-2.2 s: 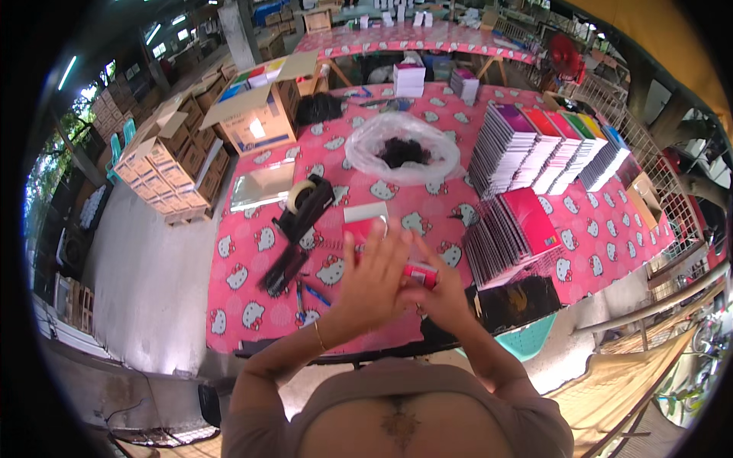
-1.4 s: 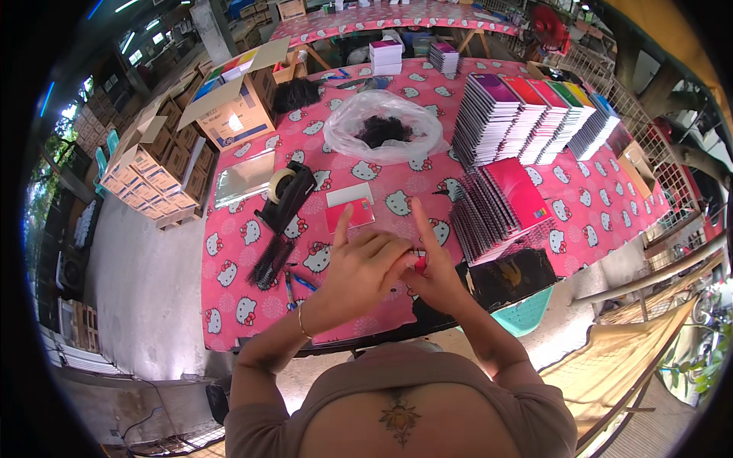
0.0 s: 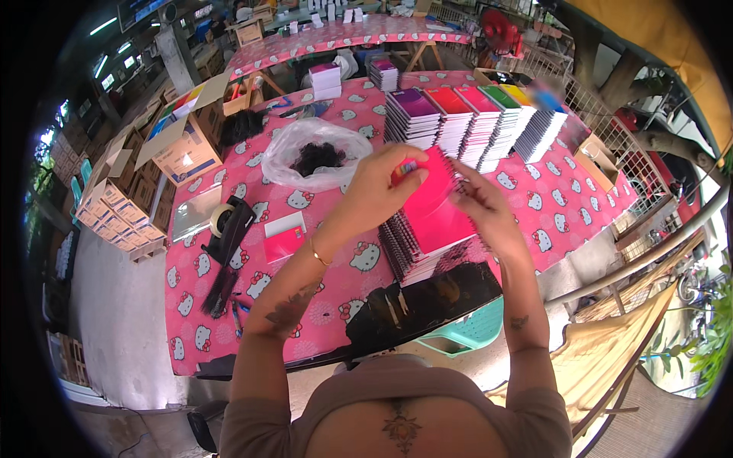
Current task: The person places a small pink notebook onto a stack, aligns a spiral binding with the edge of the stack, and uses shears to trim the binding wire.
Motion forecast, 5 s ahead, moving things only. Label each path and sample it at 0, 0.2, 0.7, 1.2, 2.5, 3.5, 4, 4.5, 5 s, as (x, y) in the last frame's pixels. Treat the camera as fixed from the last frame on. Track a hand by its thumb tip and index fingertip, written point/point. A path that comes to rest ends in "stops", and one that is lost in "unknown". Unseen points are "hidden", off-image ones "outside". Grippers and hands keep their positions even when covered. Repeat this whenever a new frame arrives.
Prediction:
small pink spiral notebook: (426, 183) (429, 207) (422, 193) (425, 204) stops
small pink spiral notebook: (285, 238) (285, 238) (285, 238) (285, 238) (320, 295) (322, 292) (316, 287) (312, 284) (307, 283)
black spiral binding wire: hidden hidden hidden hidden hidden hidden (226, 277) (263, 286) (264, 278)
left hand: (424, 177)/(424, 160) (418, 187)/(414, 177) (413, 174)/(409, 171) (286, 247)/(280, 228) (301, 294)/(307, 276) (235, 282)/(232, 278) (240, 281)/(237, 269) (270, 286)/(270, 279) (264, 278)/(264, 280)
right hand: (452, 198)/(447, 165) (447, 212)/(446, 180) (404, 224)/(407, 215) (346, 293)/(340, 272) (337, 292)/(338, 283) (332, 293)/(334, 286) (327, 287)/(328, 278) (326, 285)/(325, 274) (322, 284)/(320, 273)

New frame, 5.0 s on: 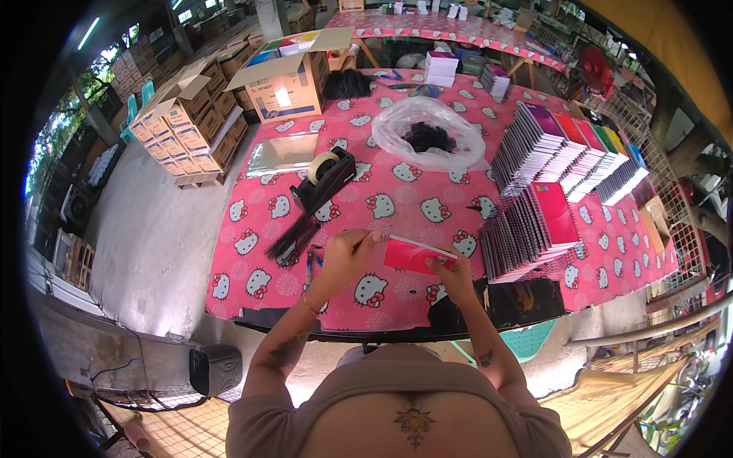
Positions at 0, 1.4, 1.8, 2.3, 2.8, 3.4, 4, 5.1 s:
small pink spiral notebook: (417, 255) (431, 261) (429, 258) (429, 255) (421, 251) (426, 248) (412, 245) (427, 252)
black spiral binding wire: (373, 238) (408, 236) (411, 238) (413, 232) (396, 221) (364, 218) (374, 211) (424, 238)
left hand: (375, 238)/(370, 240) (424, 253)/(405, 209) (411, 242)/(409, 235) (417, 274)/(404, 223) (429, 272)/(408, 221) (447, 266)/(424, 208) (449, 285)/(434, 226) (434, 257)/(429, 220)
right hand: (428, 261)/(428, 250) (434, 259)/(437, 245) (441, 261)/(440, 247) (435, 256)/(436, 241) (428, 255)/(427, 239) (427, 257)/(426, 237) (422, 259)/(427, 226) (424, 259)/(444, 206)

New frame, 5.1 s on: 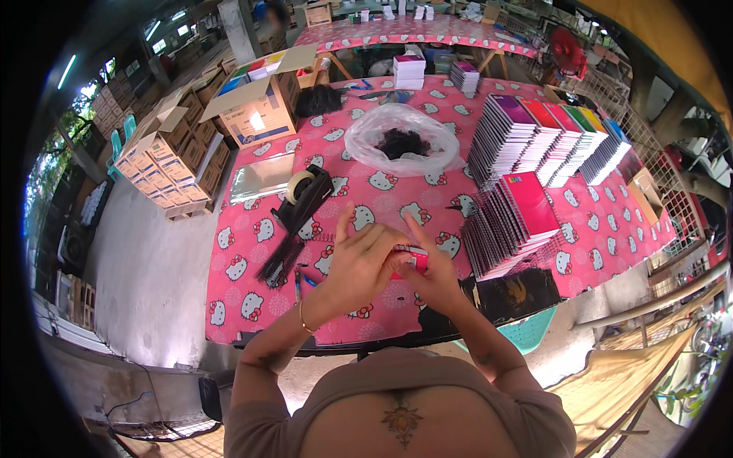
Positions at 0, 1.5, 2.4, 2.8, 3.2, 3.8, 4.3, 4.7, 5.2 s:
small pink spiral notebook: (401, 260) (411, 258) (510, 267) (538, 203) (531, 200) (502, 208) (478, 212) (486, 220) (499, 220)
stack of pink spiral notebooks: (505, 229) (505, 229) (505, 229) (505, 229) (516, 235) (493, 234) (466, 235) (469, 240) (478, 235)
black spiral binding wire: (396, 246) (411, 248) (507, 252) (509, 199) (504, 207) (476, 214) (461, 229) (473, 242) (479, 227)
blue-handled shears: (304, 282) (304, 282) (304, 282) (304, 282) (304, 282) (304, 282) (304, 282) (304, 282) (364, 284)
left hand: (407, 264)/(400, 228) (415, 260)/(413, 241) (500, 263)/(515, 250) (509, 227)/(530, 221) (514, 215)/(502, 186) (462, 224)/(479, 224) (433, 250)/(445, 245) (392, 264)/(369, 262) (359, 277)/(368, 272)
right hand: (399, 266)/(412, 212) (406, 267)/(426, 207) (516, 263)/(524, 251) (538, 243)/(544, 198) (540, 201)/(533, 178) (512, 213)/(488, 220) (495, 203)/(473, 211) (484, 197)/(465, 206) (478, 185)/(467, 177)

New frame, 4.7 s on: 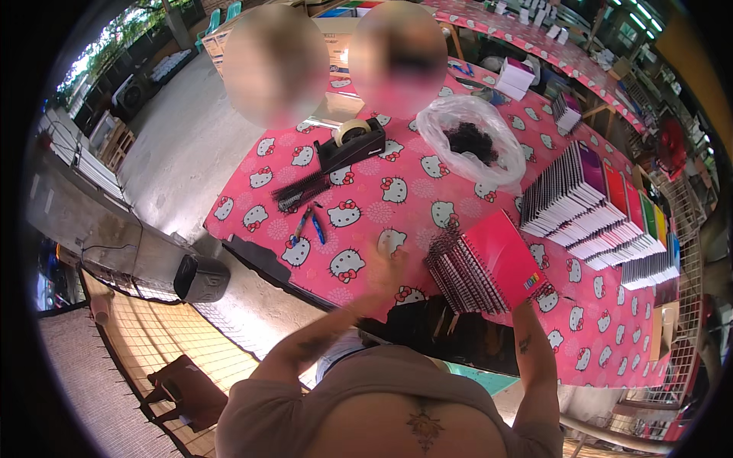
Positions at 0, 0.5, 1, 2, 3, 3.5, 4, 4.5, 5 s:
small pink spiral notebook: (505, 259) (476, 262) stops
blue-handled shears: (309, 222) (357, 253) (442, 264) stops
left hand: (397, 249)/(378, 236) (357, 244)/(370, 244) (442, 263)/(456, 263) (445, 260)/(456, 262) (449, 264)/(458, 266) (447, 261)/(457, 264) (447, 267)/(455, 267) stops
right hand: (517, 236)/(496, 233) (505, 224)/(501, 209) (458, 225)/(460, 221) (456, 223)/(459, 219) (461, 221)/(462, 216) (446, 216)/(463, 215) (444, 223)/(460, 220) (451, 232)/(464, 225) (448, 236)/(460, 230)

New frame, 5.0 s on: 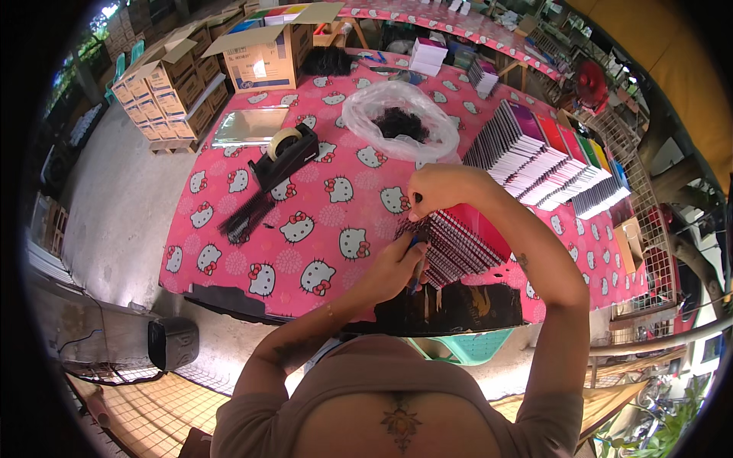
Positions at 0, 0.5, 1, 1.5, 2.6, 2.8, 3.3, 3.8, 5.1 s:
blue-handled shears: (417, 245) (415, 245) (415, 246) (416, 248) (412, 251) (413, 249) (412, 252) (408, 259) (405, 265)
left hand: (423, 245)/(428, 247) (421, 247)/(426, 247) (418, 249)/(422, 252) (421, 254)/(424, 257) (416, 251)/(419, 256) (416, 255)/(419, 259) (414, 251)/(417, 255) (410, 259)/(413, 260) (409, 258)/(412, 259)
right hand: (414, 217)/(423, 208) (417, 223)/(418, 210) (418, 221)/(413, 212) (416, 218)/(413, 212) (417, 224)/(416, 219) (415, 223)/(412, 217) (416, 223)/(405, 216) (402, 220)/(398, 215) (395, 225)/(394, 223)

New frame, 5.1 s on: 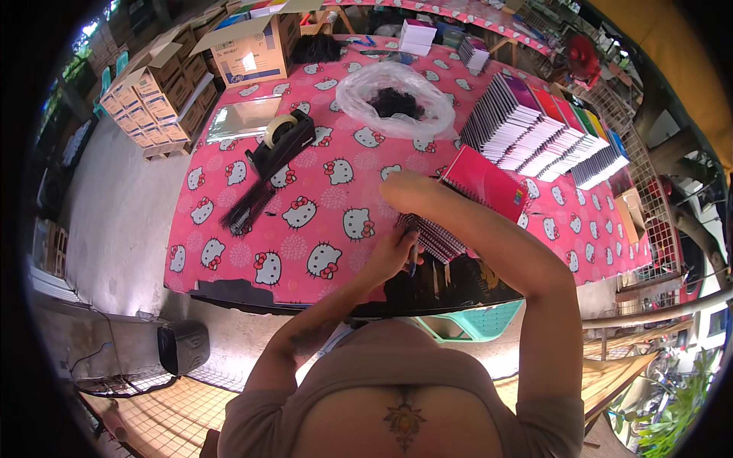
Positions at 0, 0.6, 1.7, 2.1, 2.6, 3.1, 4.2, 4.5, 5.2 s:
right hand: (398, 201)/(397, 200) (398, 204)/(395, 202) (394, 206)/(392, 202) (398, 206)/(395, 201) (395, 206)/(387, 200) (396, 209)/(394, 205) (394, 209)/(391, 205) (395, 211)/(391, 207) (390, 215)/(388, 213)

